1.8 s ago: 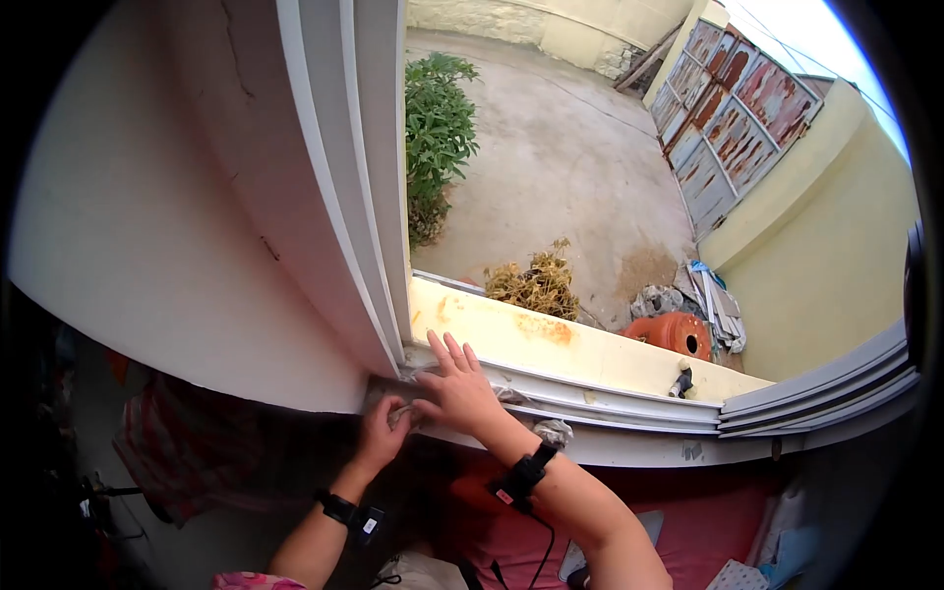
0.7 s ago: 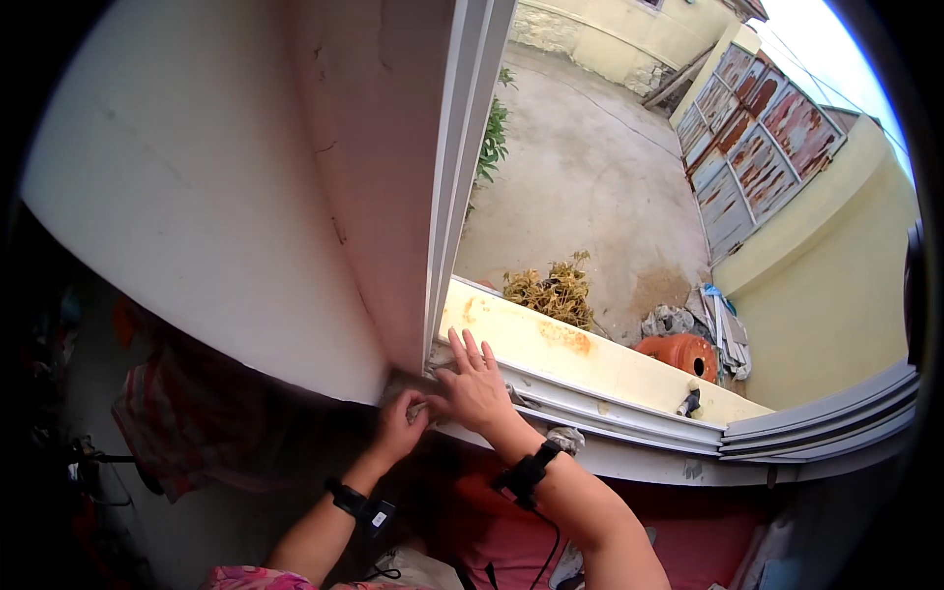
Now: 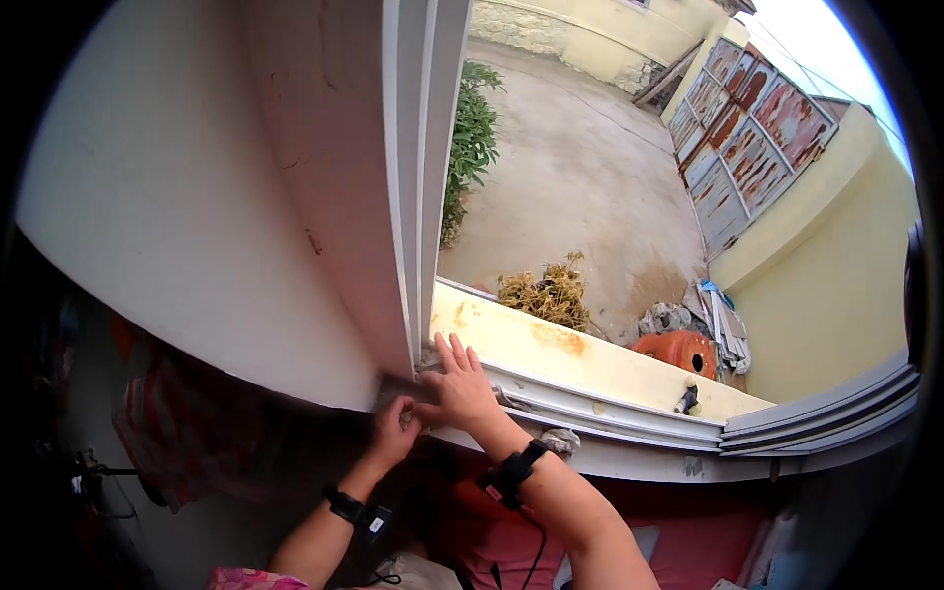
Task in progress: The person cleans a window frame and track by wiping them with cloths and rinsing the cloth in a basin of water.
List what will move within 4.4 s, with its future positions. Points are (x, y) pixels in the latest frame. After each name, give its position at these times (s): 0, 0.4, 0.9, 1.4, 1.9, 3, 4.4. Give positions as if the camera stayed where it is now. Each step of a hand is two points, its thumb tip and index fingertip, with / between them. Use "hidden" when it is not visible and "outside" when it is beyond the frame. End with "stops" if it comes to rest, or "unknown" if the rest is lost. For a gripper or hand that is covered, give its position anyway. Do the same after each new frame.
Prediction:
large grey-white cleaning cloth: (431, 360) (427, 361) (435, 365) (480, 382) (493, 395) (490, 407) (492, 410)
small dirty crumpled rag: (407, 417) (404, 420) (408, 415) (422, 401) (404, 403) stops
left hand: (422, 415)/(414, 404) (419, 414)/(410, 405) (416, 416)/(409, 406) (410, 407)/(409, 396) (462, 392)/(463, 377) (455, 385)/(463, 382) (469, 402)/(460, 386)
right hand: (420, 407)/(426, 377) (418, 407)/(418, 373) (432, 407)/(434, 383) (476, 416)/(477, 395) (528, 410)/(535, 400) (538, 412)/(542, 410) (521, 418)/(528, 410)

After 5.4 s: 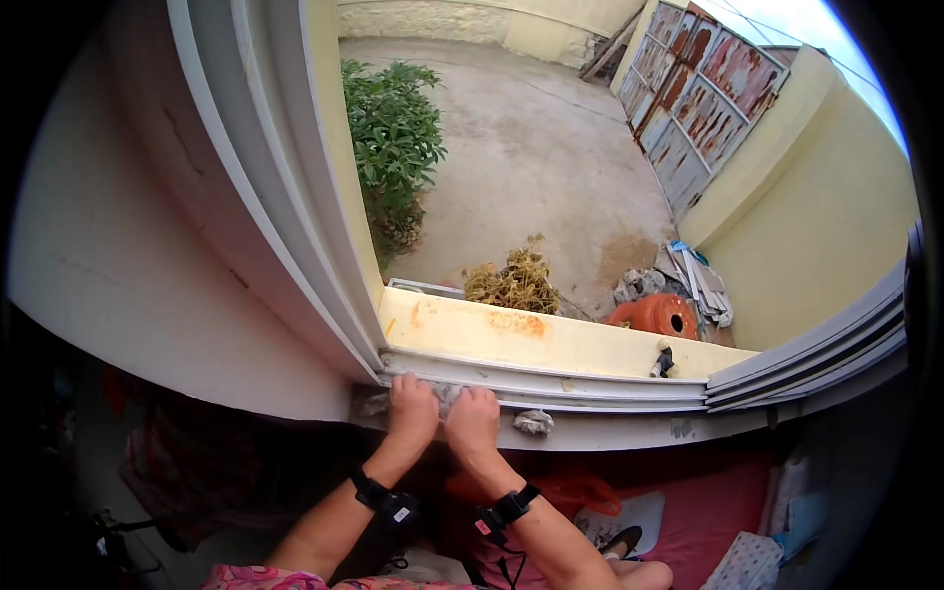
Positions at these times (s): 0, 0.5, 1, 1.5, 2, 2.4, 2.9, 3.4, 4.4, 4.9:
large grey-white cleaning cloth: (444, 395) (449, 402) (441, 395) (429, 390) (427, 385) (428, 418) (301, 483) (289, 510) (637, 461) (695, 508)
left hand: (429, 396)/(425, 391) (432, 405)/(419, 389) (429, 400)/(427, 388) (422, 394)/(419, 375) (427, 388)/(419, 375) (421, 415)/(413, 404) (299, 486)/(288, 479) (287, 522)/(278, 511) (620, 468)/(634, 446) (691, 505)/(701, 496)
right hand: (456, 401)/(462, 396) (470, 407)/(478, 396) (445, 401)/(454, 400) (436, 391)/(438, 397) (435, 395)/(430, 382) (428, 427)/(423, 411) (307, 488)/(302, 476) (299, 514)/(297, 503) (649, 470)/(648, 453) (698, 507)/(700, 499)

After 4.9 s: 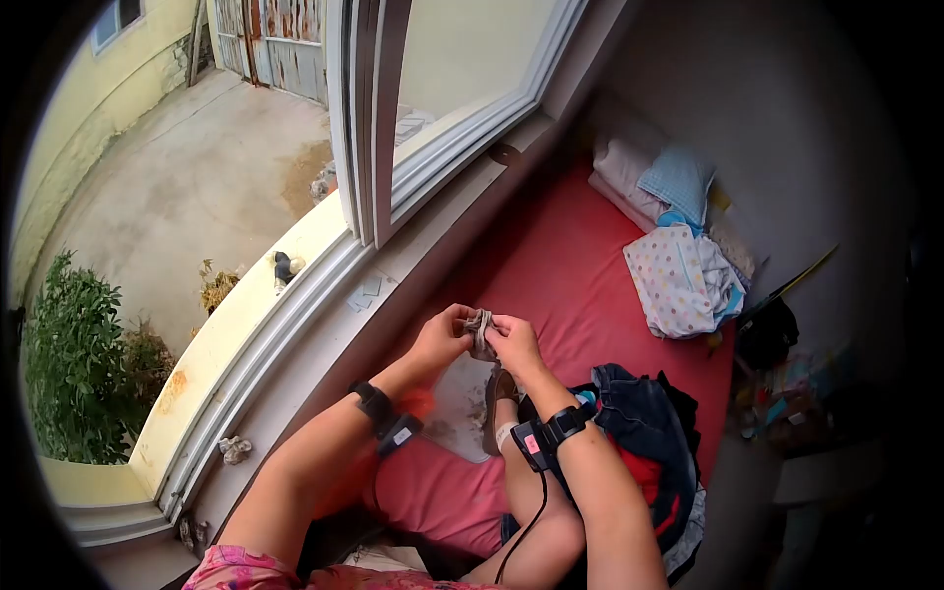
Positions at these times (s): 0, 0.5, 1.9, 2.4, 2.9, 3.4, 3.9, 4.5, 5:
large grey-white cleaning cloth: (481, 333) (490, 349) (571, 326) (574, 328) (569, 352) (534, 335) (484, 398) (442, 432) (319, 479)
left hand: (467, 341)/(472, 318) (474, 338)/(480, 337) (206, 517)/(184, 500) (202, 516)/(182, 500) (201, 515)/(183, 500) (204, 512)/(185, 495) (205, 514)/(182, 494) (203, 515)/(184, 495) (214, 516)/(190, 497)
right hand: (482, 330)/(478, 319) (487, 345)/(491, 335) (570, 315)/(568, 307) (579, 314)/(573, 304) (574, 339)/(570, 330) (544, 321)/(536, 304) (494, 386)/(483, 365) (452, 425)/(447, 407) (326, 472)/(314, 458)

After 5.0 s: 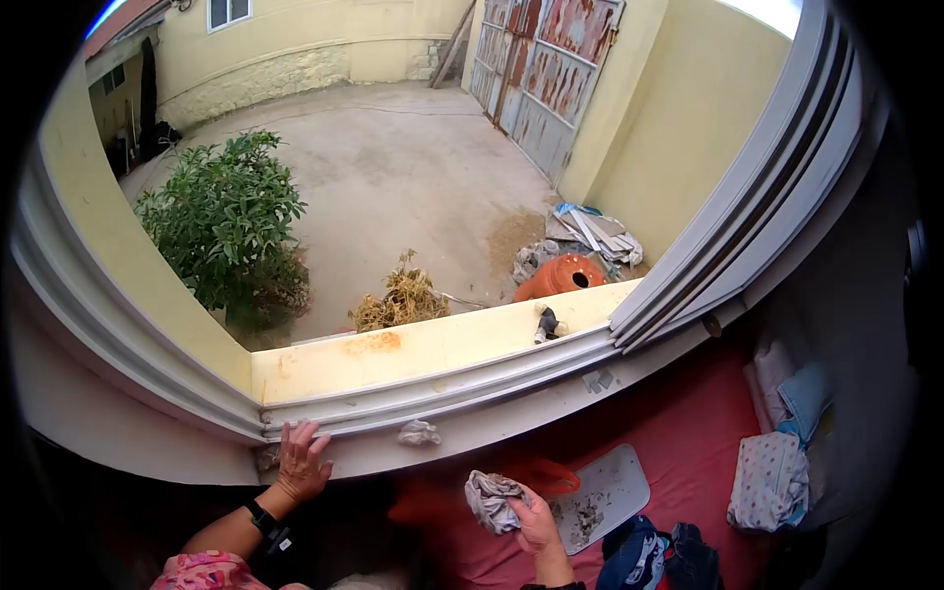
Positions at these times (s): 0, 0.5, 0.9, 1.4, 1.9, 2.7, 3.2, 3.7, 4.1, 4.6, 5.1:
large grey-white cleaning cloth: (493, 500) (310, 521) (261, 579) outside outside (388, 434) (603, 346) (605, 357) (519, 388) (340, 450) (281, 511)
left hand: (328, 467)/(327, 439) (295, 525)/(277, 499) (256, 584)/(241, 571) outside outside (327, 453)/(344, 447) (298, 455)/(302, 444) (297, 468)/(303, 460) (323, 450)/(327, 430) (342, 456)/(333, 429) (271, 515)/(259, 496)
right hand: (506, 498)/(499, 482) (317, 516)/(305, 509) (250, 580)/(246, 579) outside outside (377, 446)/(387, 412) (593, 347)/(607, 338) (605, 340)/(602, 341) (529, 368)/(511, 368) (341, 436)/(328, 437) (280, 503)/(269, 501)

